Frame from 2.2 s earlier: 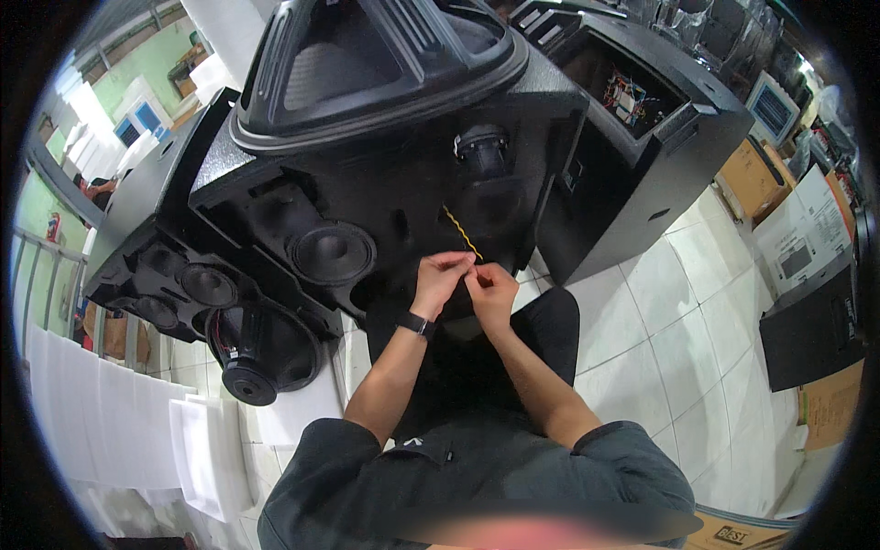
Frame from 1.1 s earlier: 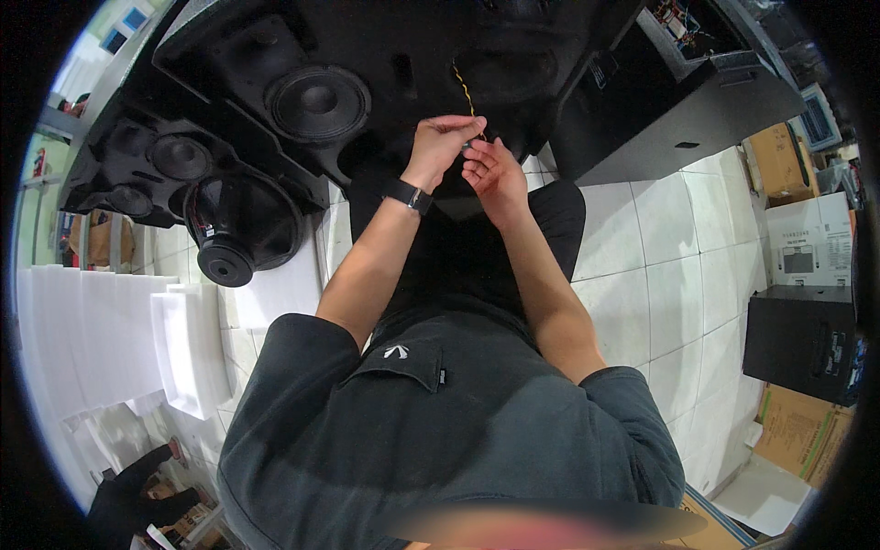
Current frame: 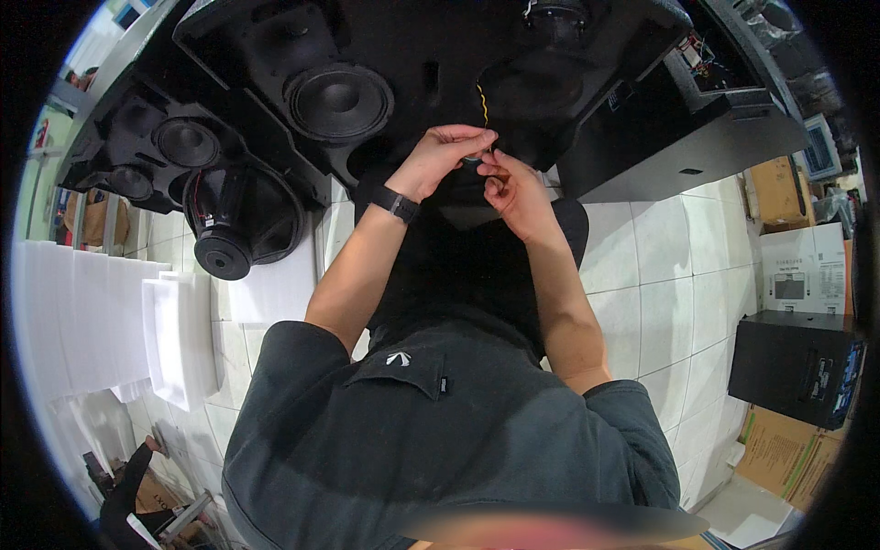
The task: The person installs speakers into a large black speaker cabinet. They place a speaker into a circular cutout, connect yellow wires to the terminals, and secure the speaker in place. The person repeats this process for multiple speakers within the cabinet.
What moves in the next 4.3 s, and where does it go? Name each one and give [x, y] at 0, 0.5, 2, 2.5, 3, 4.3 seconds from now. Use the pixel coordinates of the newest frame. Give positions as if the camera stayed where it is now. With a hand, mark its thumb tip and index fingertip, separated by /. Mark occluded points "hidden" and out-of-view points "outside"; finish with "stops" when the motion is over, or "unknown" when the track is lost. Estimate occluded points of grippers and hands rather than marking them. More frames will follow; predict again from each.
yellow and black twisted wire: [485, 110] [514, 100] [509, 97] [494, 93] hidden [486, 142]
left hand: [488, 138]/[492, 138] [505, 134]/[498, 130] [518, 144]/[508, 138] [486, 148]/[500, 147] [486, 139]/[492, 139] [484, 132]/[501, 129]
right hand: [501, 153]/[487, 157] [508, 146]/[511, 156] [531, 149]/[514, 141] [504, 152]/[497, 155] [506, 155]/[496, 156] [508, 149]/[508, 152]

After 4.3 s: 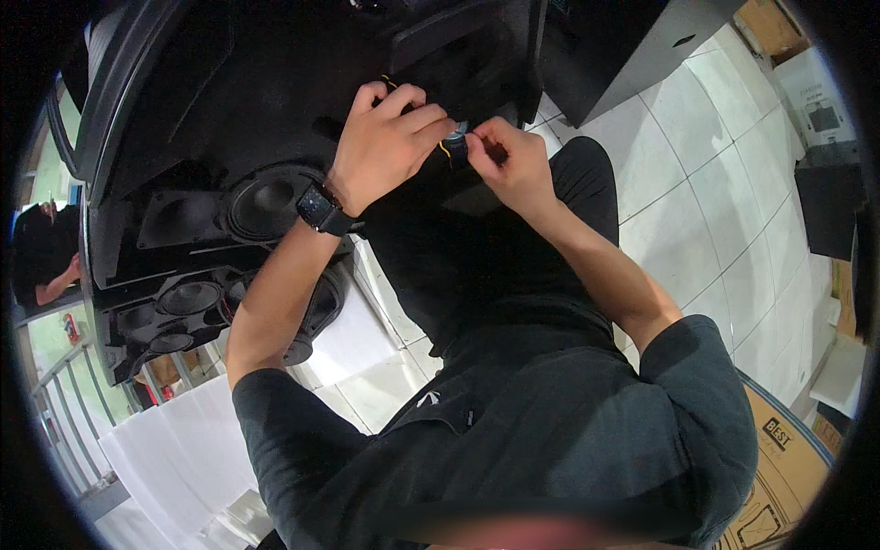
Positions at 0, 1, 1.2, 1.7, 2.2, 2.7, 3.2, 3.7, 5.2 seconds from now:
yellow and black twisted wire: [443, 146] [446, 150] [444, 152] [446, 152] [445, 151] [443, 149] [447, 149] [397, 85] [400, 86]
right hand: [471, 139]/[474, 139] [471, 144]/[474, 144] [486, 130]/[466, 148] [469, 139]/[469, 140] [480, 130]/[467, 142] [485, 128]/[471, 147] [471, 137]/[475, 142] [484, 131]/[471, 146] [479, 133]/[465, 149]

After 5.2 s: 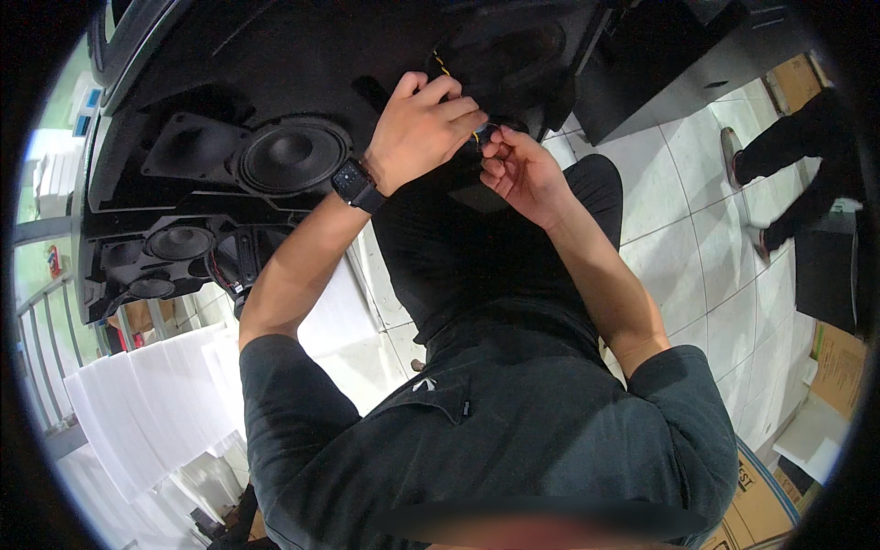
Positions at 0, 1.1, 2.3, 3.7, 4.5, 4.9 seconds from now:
yellow and black twisted wire: [443, 66] [444, 66] [488, 128] [439, 77] stops
left hand: [469, 131]/[481, 118] [468, 128]/[481, 116] [481, 129]/[491, 119] [491, 139]/[492, 135] [491, 137]/[494, 130] [493, 133]/[494, 126]
right hand: [510, 128]/[493, 141] [499, 133]/[503, 139] [497, 145]/[508, 142] [508, 133]/[496, 142] [511, 128]/[499, 141] [508, 138]/[504, 147]

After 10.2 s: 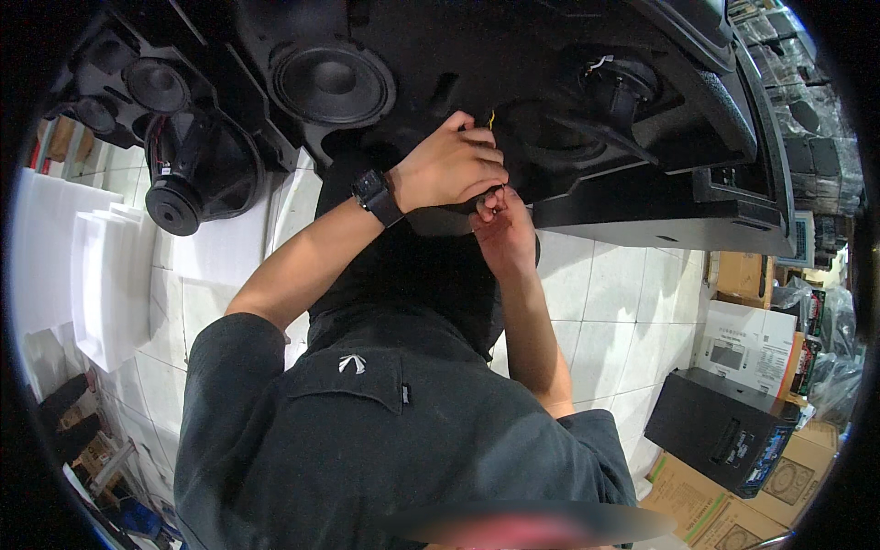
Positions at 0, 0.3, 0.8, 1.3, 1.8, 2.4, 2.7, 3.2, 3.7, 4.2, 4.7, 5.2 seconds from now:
yellow and black twisted wire: [491, 122] [491, 121] [491, 123] [488, 121] [486, 125] [485, 129] [479, 150] [479, 143] [482, 134] [475, 129] [478, 127] [484, 127]
left hand: [495, 188]/[500, 180] [495, 187]/[500, 180] [491, 188]/[499, 181] [484, 189]/[497, 181] [488, 190]/[497, 183] [484, 192]/[500, 184] [468, 168]/[474, 154] [467, 169]/[471, 162] [470, 167]/[477, 160] [466, 153]/[473, 150] [465, 153]/[470, 142] [462, 143]/[473, 150]
right hand: [508, 190]/[499, 196] [508, 191]/[503, 194] [499, 190]/[496, 197] [511, 192]/[489, 199] [496, 192]/[500, 198] [494, 193]/[497, 198] [484, 201]/[482, 203] [486, 163]/[478, 160] [482, 160]/[474, 156] [475, 161]/[474, 160] [487, 164]/[491, 148] [475, 157]/[471, 152]

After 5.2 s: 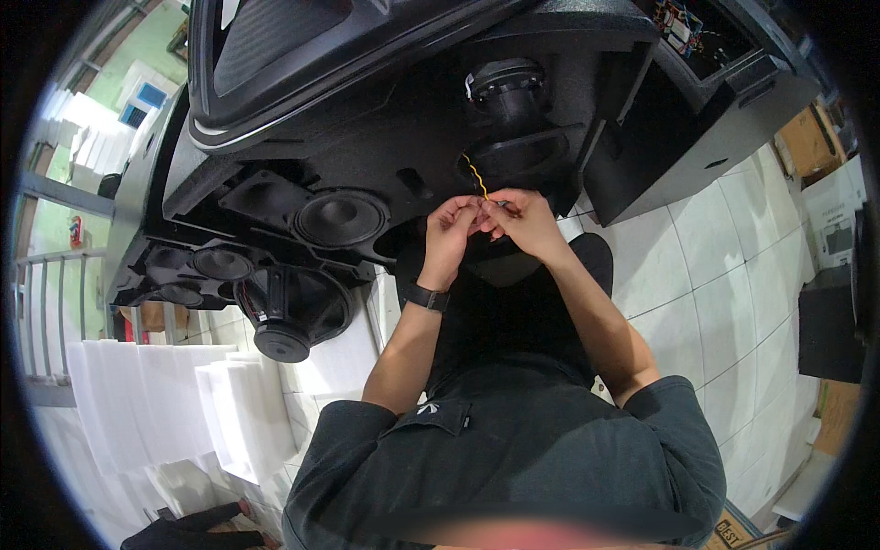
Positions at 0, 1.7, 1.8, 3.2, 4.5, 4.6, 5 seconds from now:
yellow and black twisted wire: [478, 177] [476, 183] [476, 183] hidden [505, 173] stops
small round black speaker driver: hidden [495, 225] [495, 225] hidden [490, 305] [487, 314] [491, 331]
left hand: [469, 202]/[482, 201] [475, 193]/[479, 187] [474, 192]/[478, 188] [480, 231]/[474, 216] [469, 288]/[477, 289] [454, 291]/[474, 295] [447, 312]/[478, 306]
right hand: [485, 207]/[483, 204] [480, 204]/[484, 199] [483, 202]/[486, 198] [538, 155]/[581, 112] [560, 206]/[579, 183] [542, 244]/[542, 230] [544, 305]/[511, 302]

